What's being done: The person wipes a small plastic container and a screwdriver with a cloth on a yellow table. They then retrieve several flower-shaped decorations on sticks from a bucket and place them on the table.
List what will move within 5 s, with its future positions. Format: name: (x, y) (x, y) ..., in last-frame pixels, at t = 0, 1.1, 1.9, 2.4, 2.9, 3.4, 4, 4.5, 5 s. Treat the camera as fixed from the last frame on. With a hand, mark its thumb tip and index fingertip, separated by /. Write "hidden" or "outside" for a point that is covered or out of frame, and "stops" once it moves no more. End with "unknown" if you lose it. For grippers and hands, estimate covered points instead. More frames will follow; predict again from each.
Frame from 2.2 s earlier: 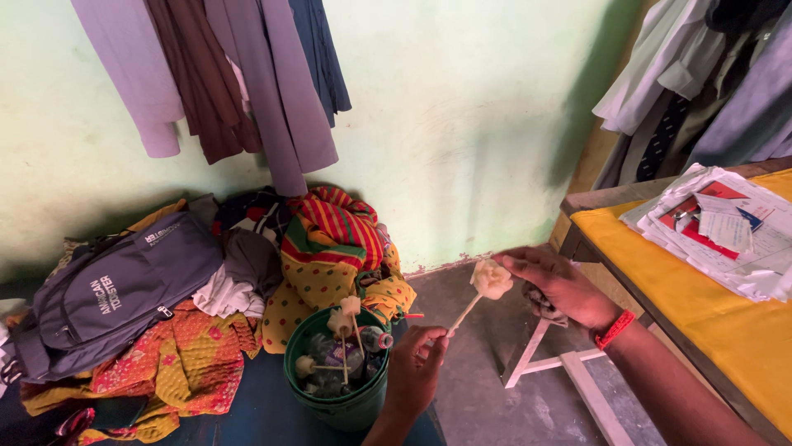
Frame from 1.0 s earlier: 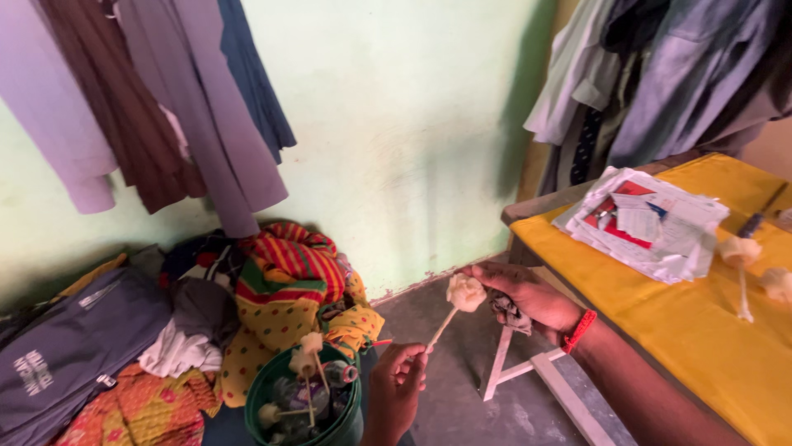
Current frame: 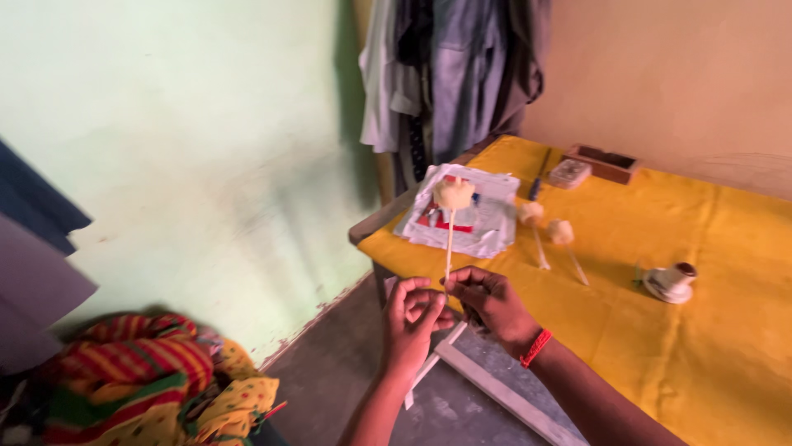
small cream flower on a stick: (453, 196) (558, 205) (557, 212) stops
small cream flower on a stick: (169, 445) (169, 445) (169, 445) (169, 445) (169, 445) (164, 441) (117, 410) (147, 386) (173, 367)
crumpled grey cloth: (475, 317) hidden (469, 243) (322, 354) (298, 382) (307, 377) (265, 384) (248, 370) (266, 348)
left hand: (438, 298)/(429, 284) (324, 376)/(320, 367) (260, 395)/(261, 387) outside outside outside (186, 440)/(179, 441) (220, 422)/(212, 423) (236, 407)/(223, 413)
right hand: (453, 285)/(448, 286) (591, 250)/(596, 249) (444, 242)/(446, 242) (293, 362)/(304, 371) (269, 392)/(285, 401) (280, 386)/(294, 396) (239, 406)/(230, 360) (216, 385)/(208, 341) (229, 371)/(231, 310)

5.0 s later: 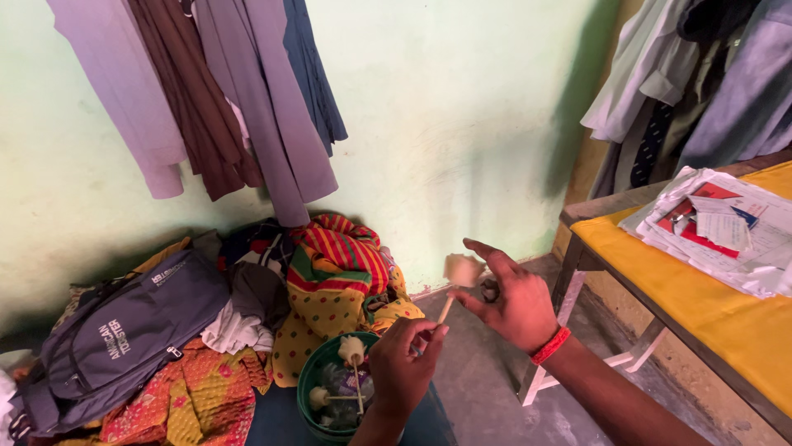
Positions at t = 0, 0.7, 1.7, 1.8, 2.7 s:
small cream flower on a stick: (462, 271) (473, 264) (480, 268) (478, 265) (554, 258)
crumpled grey cloth: (490, 290) (498, 278) (518, 272) (516, 276) (616, 297)
left hand: (444, 329)/(433, 328) (451, 326)/(437, 326) (451, 324)/(437, 327) (452, 324)/(438, 326) (530, 324)/(518, 308)
right hand: (453, 296)/(469, 245) (464, 277)/(477, 247) (480, 276)/(485, 259) (480, 287)/(486, 250) (578, 299)/(603, 256)

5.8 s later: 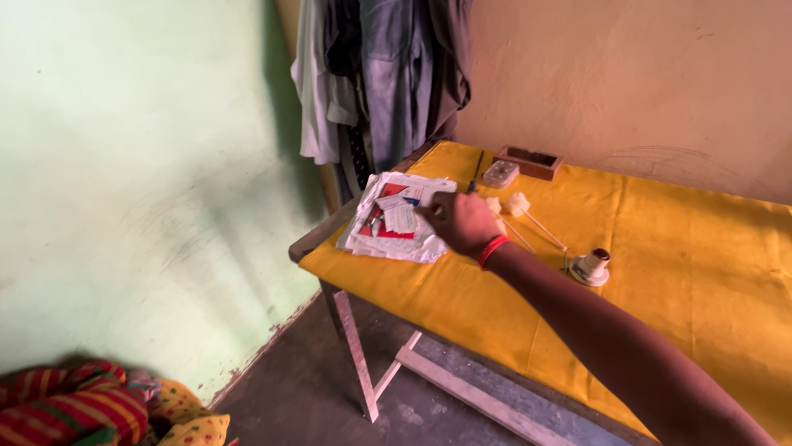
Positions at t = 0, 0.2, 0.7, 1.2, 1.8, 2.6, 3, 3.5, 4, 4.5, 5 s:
large cream rose on a stick: outside outside outside outside outside outside outside (80, 419) (218, 333) (388, 269) (556, 158)
crumpled grey cloth: hidden (383, 249) (249, 367) (193, 414) (184, 431) (193, 393) (229, 338) (272, 318) (303, 335) (440, 290) (585, 197)
right hand: (418, 212)/(435, 216) (357, 252)/(376, 253) (220, 376)/(247, 372) (159, 432)/(192, 424) outside/(183, 442) (158, 410)/(188, 405) (193, 352)/(220, 350) (242, 334)/(260, 322) (277, 376)/(281, 271) (405, 303)/(418, 228) (549, 191)/(571, 153)

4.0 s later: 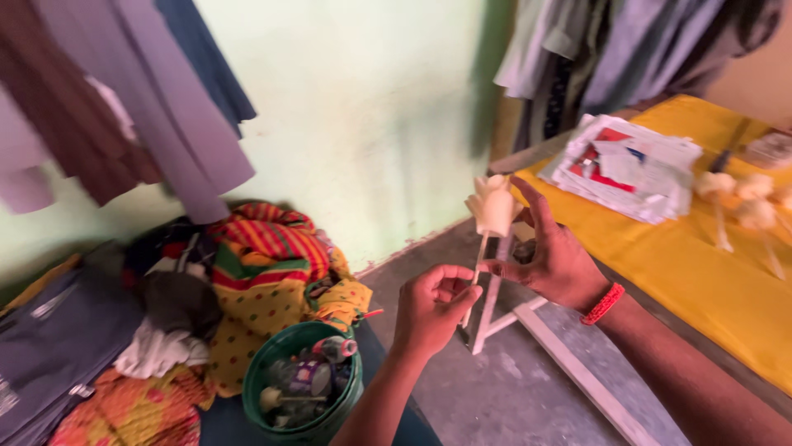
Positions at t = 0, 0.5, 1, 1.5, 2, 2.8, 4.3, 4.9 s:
large cream rose on a stick: (493, 208) (683, 197) outside outside outside outside outside outside
crumpled grey cloth: (525, 244) (700, 245) outside outside outside outside outside outside
left hand: (476, 291)/(470, 281) (605, 284)/(597, 271) outside outside outside outside outside outside
right hand: (489, 273)/(518, 178) (648, 245)/(692, 171) outside outside outside outside outside outside

